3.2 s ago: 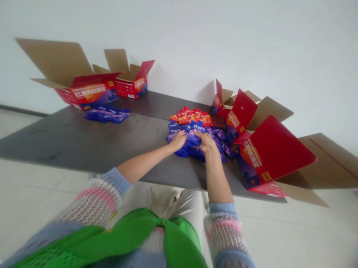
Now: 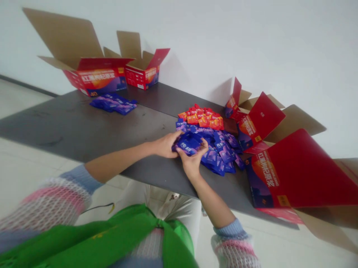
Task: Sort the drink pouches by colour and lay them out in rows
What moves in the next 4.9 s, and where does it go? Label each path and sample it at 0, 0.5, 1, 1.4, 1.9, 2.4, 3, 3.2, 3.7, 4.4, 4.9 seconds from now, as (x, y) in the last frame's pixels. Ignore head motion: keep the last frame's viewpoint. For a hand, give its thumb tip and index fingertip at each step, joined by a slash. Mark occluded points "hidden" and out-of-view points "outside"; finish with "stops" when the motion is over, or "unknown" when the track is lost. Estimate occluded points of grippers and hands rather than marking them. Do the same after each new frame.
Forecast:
bunch of blue drink pouches: (189, 144) (170, 144) (159, 135) (155, 133) (136, 109) (139, 108) (145, 114) (145, 114) (144, 112) (147, 116) (148, 116)
left hand: (180, 156)/(187, 137) (173, 157)/(173, 141) (164, 148)/(160, 135) (160, 148)/(161, 134) (138, 117)/(134, 112) (141, 118)/(134, 97) (145, 121)/(148, 100) (148, 120)/(152, 112) (150, 112)/(152, 112) (144, 111)/(138, 107) (140, 108)/(135, 105)
right hand: (178, 148)/(200, 140) (161, 150)/(184, 131) (148, 145)/(161, 134) (152, 142)/(163, 136) (156, 152)/(162, 140) (156, 153)/(159, 141) (157, 153)/(159, 140) stops

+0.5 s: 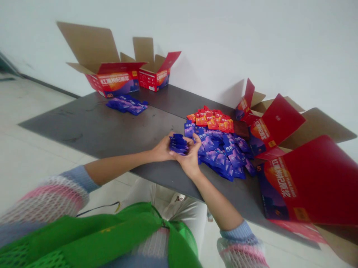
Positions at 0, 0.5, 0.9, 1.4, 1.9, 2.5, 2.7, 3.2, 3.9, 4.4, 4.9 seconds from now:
bunch of blue drink pouches: (178, 144) (168, 134) (165, 132) (147, 109) (149, 108) (155, 113) (155, 114) (154, 112) (157, 115) (158, 116) (161, 116)
left hand: (181, 157)/(181, 141) (172, 148)/(169, 134) (169, 147)/(170, 133) (148, 117)/(145, 112) (151, 118)/(145, 98) (155, 121)/(159, 101) (158, 120)/(162, 111) (160, 112)/(162, 112) (154, 110)/(149, 107) (151, 108)/(146, 105) (155, 107)/(147, 96)
right hand: (170, 149)/(193, 131) (158, 143)/(170, 134) (161, 141)/(172, 136) (165, 151)/(171, 140) (164, 152)/(168, 140) (165, 152)/(168, 140) stops

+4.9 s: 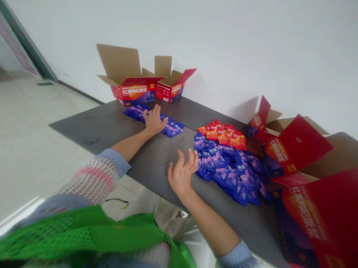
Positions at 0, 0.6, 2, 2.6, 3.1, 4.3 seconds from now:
bunch of blue drink pouches: (172, 127) (164, 121) (164, 124) stops
bunch of blue drink pouches: hidden hidden (190, 135) (213, 142) hidden (206, 149)
left hand: (167, 119)/(162, 108) (170, 128)/(170, 120) (193, 136)/(189, 135) (208, 145)/(207, 144) (211, 154)/(200, 151) (201, 140)/(197, 140)
right hand: (174, 163)/(179, 151) (175, 163)/(180, 152) (202, 151)/(210, 142) (214, 145)/(212, 146) unknown

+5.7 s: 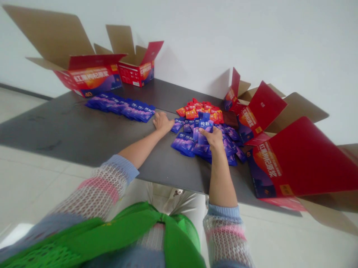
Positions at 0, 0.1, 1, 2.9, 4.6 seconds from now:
bunch of blue drink pouches: (204, 129) (203, 128) (191, 128) (205, 132) (199, 132)
left hand: (175, 122)/(168, 115) (180, 124)/(169, 118) (187, 123)/(187, 128) unknown

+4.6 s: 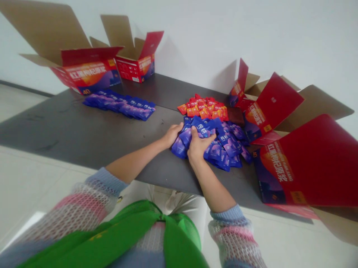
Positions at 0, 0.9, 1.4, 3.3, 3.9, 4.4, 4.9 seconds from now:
bunch of blue drink pouches: (200, 131) (177, 131) (177, 133) (160, 114) (161, 113) (164, 115) (165, 114)
right hand: (194, 125)/(211, 127) (166, 137)/(182, 125) (167, 138)/(183, 122) (176, 138)/(185, 129) stops

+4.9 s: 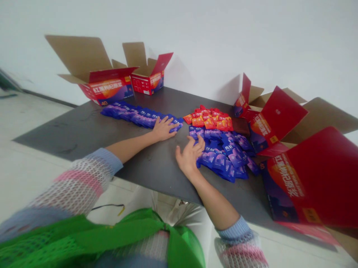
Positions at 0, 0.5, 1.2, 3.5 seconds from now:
left hand: (176, 132)/(178, 124) (176, 131)/(178, 123) (186, 137)/(183, 135) unknown
right hand: (179, 147)/(188, 137) (182, 145)/(192, 135) (227, 128)/(240, 125) (214, 134)/(218, 137)

